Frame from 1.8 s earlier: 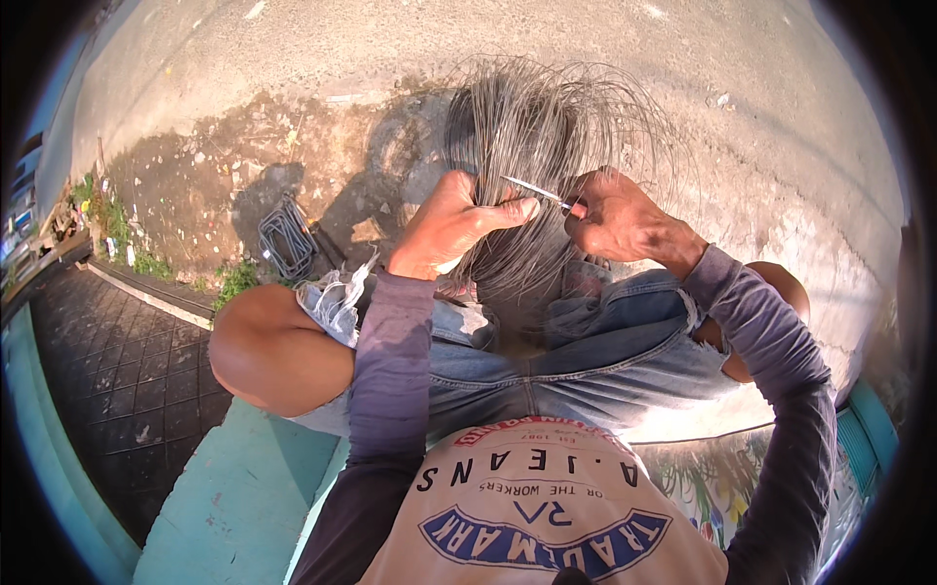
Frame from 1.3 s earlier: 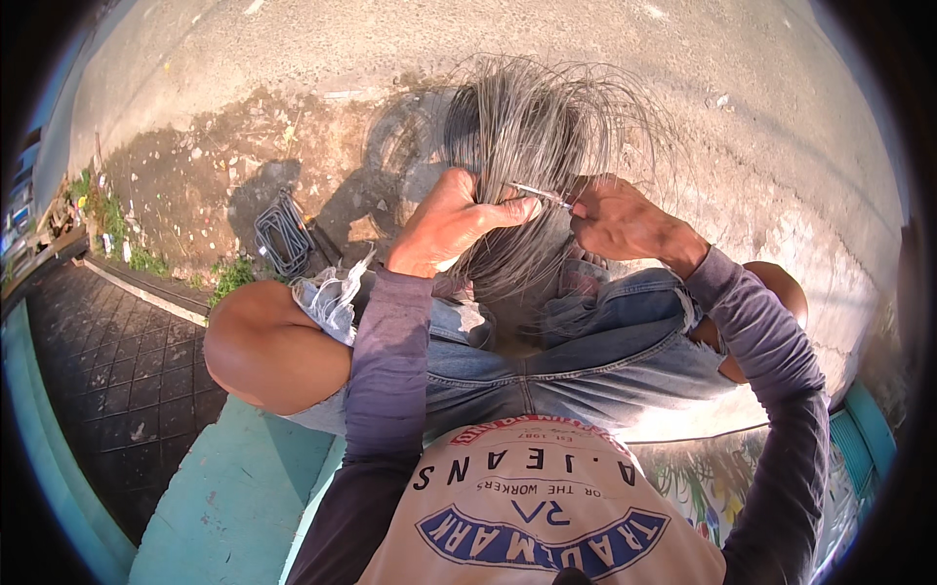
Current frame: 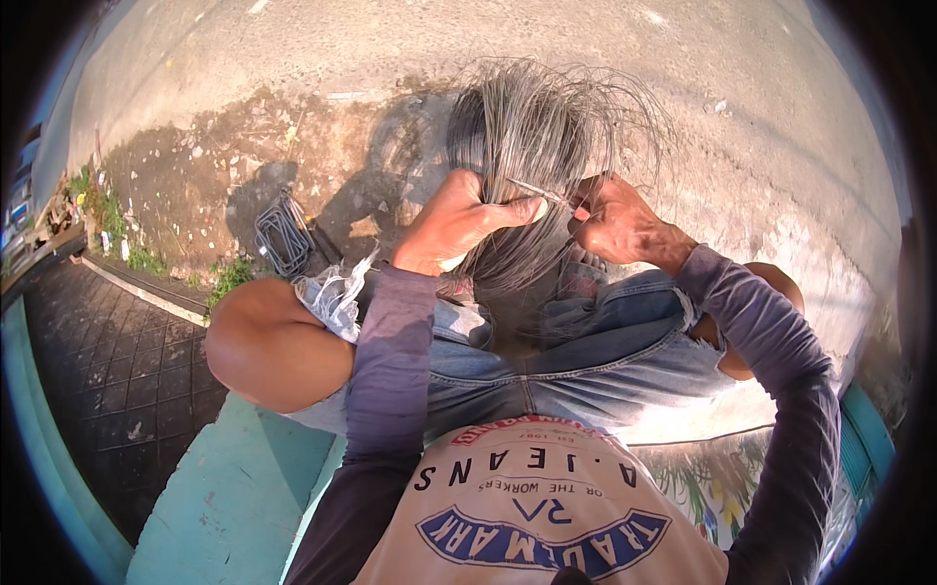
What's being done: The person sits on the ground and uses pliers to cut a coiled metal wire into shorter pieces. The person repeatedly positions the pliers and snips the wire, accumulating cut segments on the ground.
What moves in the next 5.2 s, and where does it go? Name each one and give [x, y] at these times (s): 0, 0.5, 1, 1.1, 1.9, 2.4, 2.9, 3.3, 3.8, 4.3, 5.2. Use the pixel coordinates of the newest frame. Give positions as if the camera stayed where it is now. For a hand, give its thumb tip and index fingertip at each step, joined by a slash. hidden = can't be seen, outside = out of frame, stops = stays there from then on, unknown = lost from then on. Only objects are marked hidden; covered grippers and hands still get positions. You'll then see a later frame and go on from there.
coil of thin grey wire: [520, 168] [521, 164] [520, 164] [525, 165] [541, 169] [539, 165] [536, 166] [527, 174] [529, 172] [513, 173] [509, 160]
red-handled cutting pliers: [568, 205] [565, 200] [560, 197] [564, 199] [548, 209] [550, 209] [549, 212] [571, 218] [576, 212] [569, 213] [541, 191]
left hand: [538, 209]/[541, 197] [536, 204]/[537, 197] [537, 202]/[538, 192] [540, 204]/[541, 193] [529, 210]/[535, 203] [528, 206]/[530, 200] [531, 211]/[533, 208] [545, 215]/[536, 218] [554, 213]/[531, 223] [547, 210]/[532, 218] [533, 211]/[517, 212]
right hand: [579, 226]/[586, 219] [582, 228]/[589, 218] [585, 230]/[576, 211] [588, 234]/[573, 213] [559, 233]/[562, 224] [562, 231]/[564, 222] [560, 247]/[559, 232] [577, 253]/[568, 231] [583, 248]/[576, 236] [587, 240]/[587, 235] [564, 222]/[566, 220]

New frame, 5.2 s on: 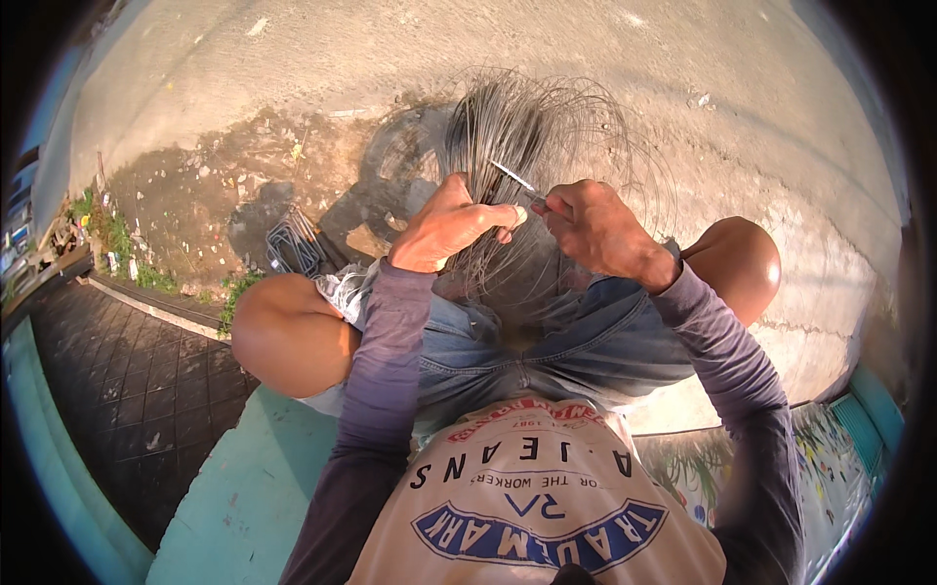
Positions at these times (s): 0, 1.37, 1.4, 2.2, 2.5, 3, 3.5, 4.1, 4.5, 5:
coil of thin grey wire: [505, 168] [496, 158] [495, 160] [480, 155] [486, 143] [493, 143] [475, 143] [493, 145] [486, 147] [497, 153]
red-handled cutting pliers: [536, 195] [529, 203] [528, 204] [516, 185] [516, 172] [521, 162] [618, 219] [710, 227] [648, 219] [651, 216]
left hand: [529, 213]/[515, 215] [522, 215]/[513, 201] [521, 217]/[511, 203] [524, 219]/[529, 208] [534, 207]/[531, 205] [503, 198]/[500, 190] [492, 163]/[497, 169] [510, 163]/[504, 166] [493, 168]/[483, 155] [505, 172]/[511, 168]
right hand: [559, 222]/[561, 219] [553, 243]/[544, 256] [554, 244]/[544, 258] [542, 198]/[526, 217] [536, 198]/[546, 229] [558, 174]/[571, 206] [655, 233]/[663, 244] [736, 250]/[740, 272] [651, 287]/[651, 297] [659, 273]/[657, 278]

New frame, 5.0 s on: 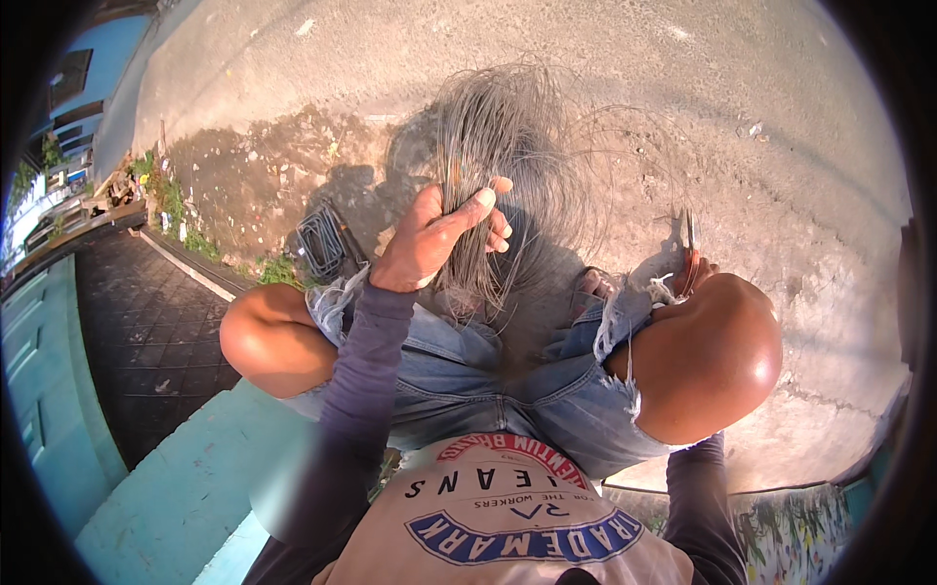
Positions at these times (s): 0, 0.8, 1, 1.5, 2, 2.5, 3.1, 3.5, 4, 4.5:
coil of thin grey wire: [486, 173] [493, 190] [497, 187] [503, 185] [491, 188] [496, 191] [483, 191] [489, 189] stops
red-handled cutting pliers: [691, 256] [875, 302] [877, 211] [569, 198] [590, 206] [577, 225] [558, 235] [559, 230] [568, 226] [577, 226]
left hand: [488, 194]/[505, 189] [489, 212]/[499, 210] [497, 215]/[503, 203] [500, 218]/[504, 209] [487, 223]/[495, 214] [484, 232]/[486, 212] [480, 237]/[489, 227] [488, 234]/[496, 233] [487, 228]/[494, 215] [485, 217]/[495, 214]
right hand: [689, 319]/[687, 325] [862, 313]/[860, 269] [832, 256]/[817, 217] [504, 237]/[548, 233] [561, 236]/[573, 237] [589, 261]/[607, 259] [566, 257]/[611, 285] [564, 254]/[605, 281] [587, 247]/[598, 230] [593, 261]/[600, 207]

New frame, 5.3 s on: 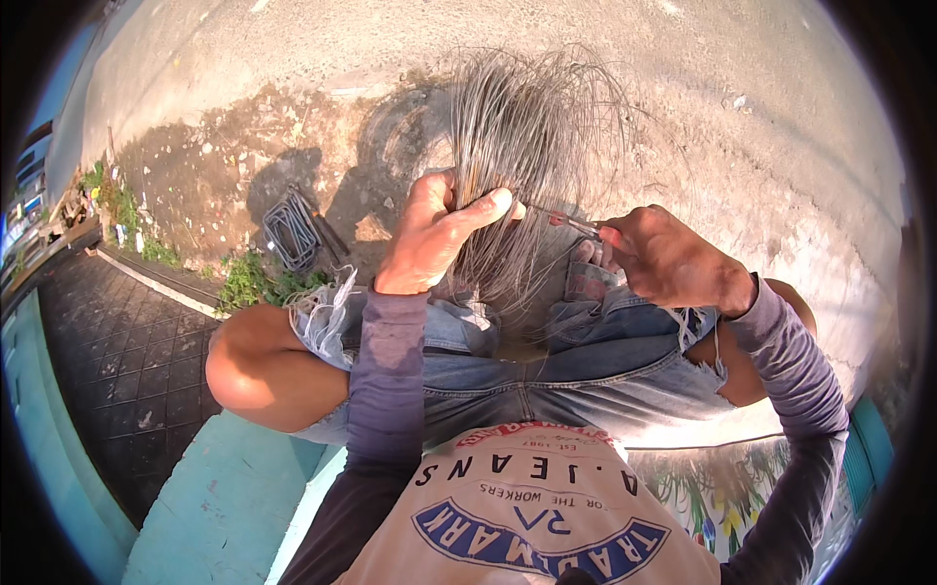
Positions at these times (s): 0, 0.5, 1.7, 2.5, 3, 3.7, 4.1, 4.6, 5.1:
red-handled cutting pliers: [583, 227] [620, 435] [599, 204] [594, 207] [584, 200] [573, 201] [578, 200] [574, 195] [573, 194]
left hand: [505, 197]/[511, 192] [507, 191]/[513, 183] [499, 200]/[501, 185] [498, 192]/[491, 177] [507, 194]/[498, 174] [513, 195]/[507, 158] stops
right hand: [612, 268]/[615, 260] [635, 445]/[662, 446] [605, 235]/[629, 234] [615, 247]/[620, 239] [602, 237]/[606, 222] [590, 247]/[598, 237] [595, 237]/[597, 221] [590, 238]/[592, 219] [593, 228]/[602, 220]

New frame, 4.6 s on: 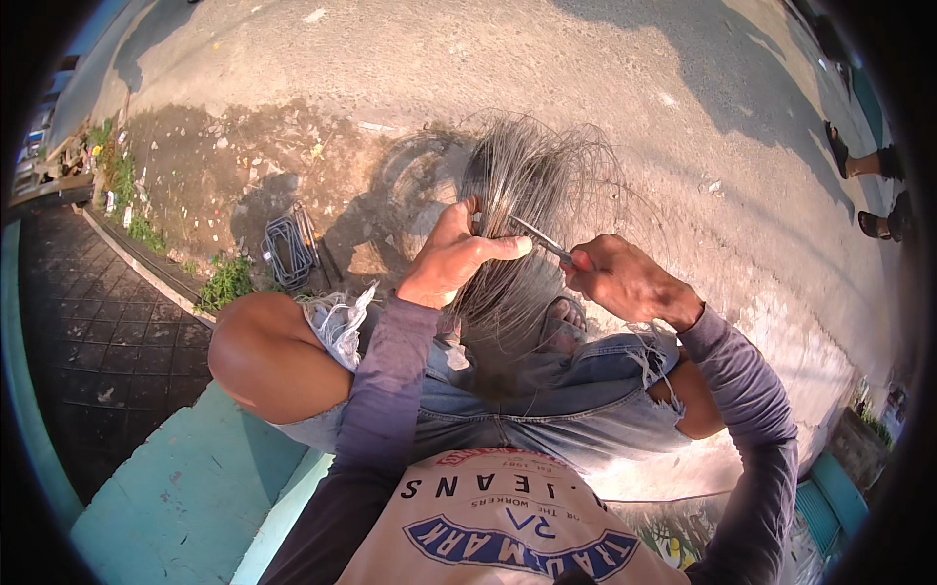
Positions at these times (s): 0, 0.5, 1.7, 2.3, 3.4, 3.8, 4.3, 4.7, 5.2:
red-handled cutting pliers: [565, 254] [565, 253] [548, 234] [560, 257] [512, 436] [608, 308] [572, 262] [578, 265] [579, 272]
left hand: [525, 246]/[519, 215] [527, 243]/[521, 212] [519, 230]/[508, 200] [527, 242]/[518, 227] [499, 239]/[504, 222] [504, 245]/[501, 221] [513, 252]/[516, 238] [517, 251]/[510, 243] [525, 261]/[520, 245]
right hand: [575, 291]/[577, 276] [578, 284]/[586, 278] [546, 250]/[557, 259] [562, 270]/[560, 275] [511, 457]/[502, 429] [610, 336]/[601, 329] [588, 280]/[591, 275] [588, 299]/[594, 285] [648, 308]/[595, 273]

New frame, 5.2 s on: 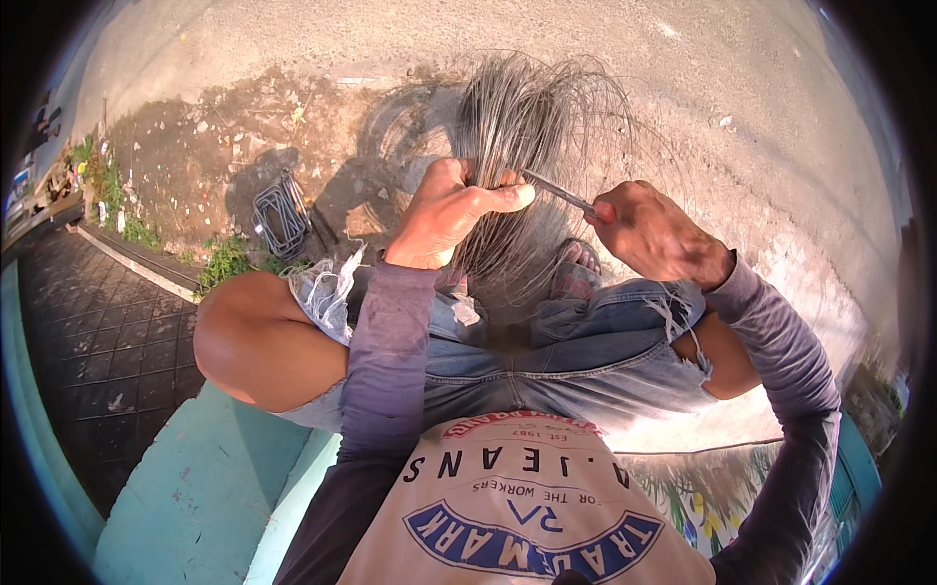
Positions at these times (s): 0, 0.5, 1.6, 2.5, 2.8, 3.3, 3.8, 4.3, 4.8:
red-handled cutting pliers: [589, 206] [587, 210] [582, 205] [582, 218] [583, 213] [629, 410] [579, 407] [575, 386] [608, 200]
right hand: [669, 245]/[606, 208] [675, 251]/[613, 212] [665, 253]/[605, 208] [594, 255]/[591, 251] [610, 238]/[591, 227] [673, 410]/[670, 407] [593, 421]/[591, 426] [575, 419]/[549, 402] [629, 230]/[628, 226]

